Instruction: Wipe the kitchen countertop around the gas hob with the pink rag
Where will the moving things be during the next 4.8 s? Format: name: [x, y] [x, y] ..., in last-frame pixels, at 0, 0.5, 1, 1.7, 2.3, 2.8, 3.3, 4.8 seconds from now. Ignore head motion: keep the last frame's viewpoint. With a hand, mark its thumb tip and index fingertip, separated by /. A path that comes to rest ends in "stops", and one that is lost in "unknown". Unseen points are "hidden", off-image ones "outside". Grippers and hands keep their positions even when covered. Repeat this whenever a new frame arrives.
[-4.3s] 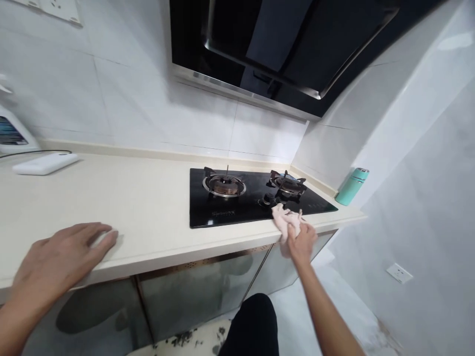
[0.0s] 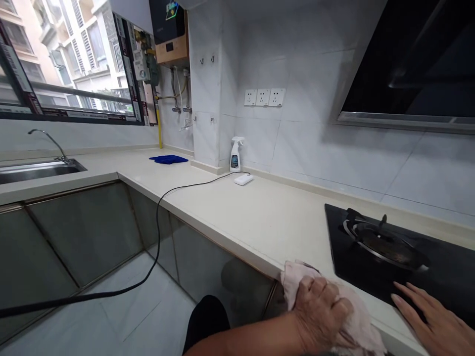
pink rag: [330, 309] [210, 239] [216, 240] [286, 282] [214, 217] [221, 200] [289, 201] [263, 193]
left hand: outside/[347, 305] [218, 226]/[213, 224] [223, 221]/[217, 226] [310, 256]/[293, 247] [225, 210]/[214, 202] [241, 194]/[227, 189] [306, 200]/[298, 194] [274, 189]/[268, 183]

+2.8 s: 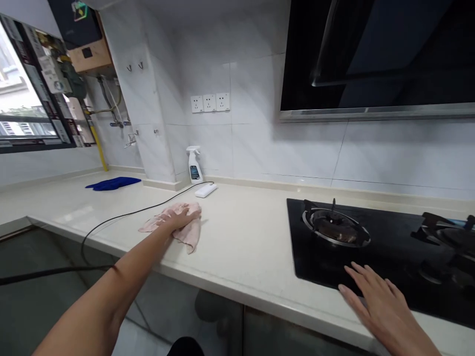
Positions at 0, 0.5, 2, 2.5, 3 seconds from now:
pink rag: [178, 223] [253, 207] [228, 203] [247, 195] hidden
left hand: [200, 212]/[186, 209] [268, 202]/[262, 197] [238, 197]/[232, 191] [258, 189]/[251, 186] unknown

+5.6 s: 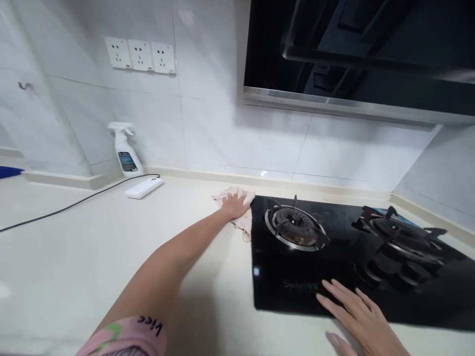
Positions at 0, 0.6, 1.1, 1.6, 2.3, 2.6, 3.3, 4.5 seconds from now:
pink rag: [237, 209] [231, 290] [141, 320] [108, 271] [110, 308] [163, 232] [222, 210] [245, 210]
left hand: [249, 205]/[245, 196] [251, 282]/[249, 247] [153, 308]/[167, 270] [145, 249]/[137, 234] [137, 285]/[146, 256] [179, 220]/[174, 208] [233, 205]/[229, 198] [256, 202]/[252, 193]

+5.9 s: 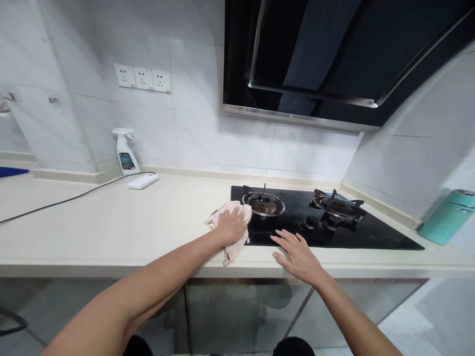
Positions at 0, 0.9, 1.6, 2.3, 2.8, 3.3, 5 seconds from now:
pink rag: [232, 227] [248, 242] [231, 244] [317, 246] [360, 235] [377, 246] [446, 324]
left hand: [245, 222]/[245, 214] [171, 237]/[174, 233] [161, 246]/[176, 238] [158, 254]/[171, 237] [155, 250]/[168, 238] [172, 234]/[169, 224] [168, 238]/[170, 228]
right hand: [275, 253]/[270, 238] [244, 236]/[245, 229] [214, 249]/[225, 238] [319, 234]/[320, 231] [362, 225]/[366, 226] [382, 240]/[394, 243] [444, 291]/[450, 309]

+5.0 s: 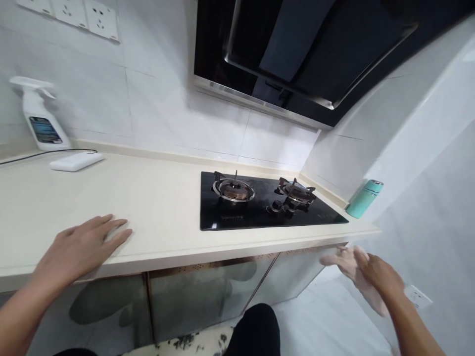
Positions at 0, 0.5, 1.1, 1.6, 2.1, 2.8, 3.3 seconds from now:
pink rag: [356, 273] [329, 232] [314, 229] [231, 238] [138, 255] [332, 236] [251, 236]
right hand: [358, 251]/[359, 263] [330, 213]/[343, 216] [304, 223]/[306, 215] [222, 241]/[217, 224] [126, 288]/[120, 262] [328, 225]/[332, 223] [242, 237]/[247, 230]

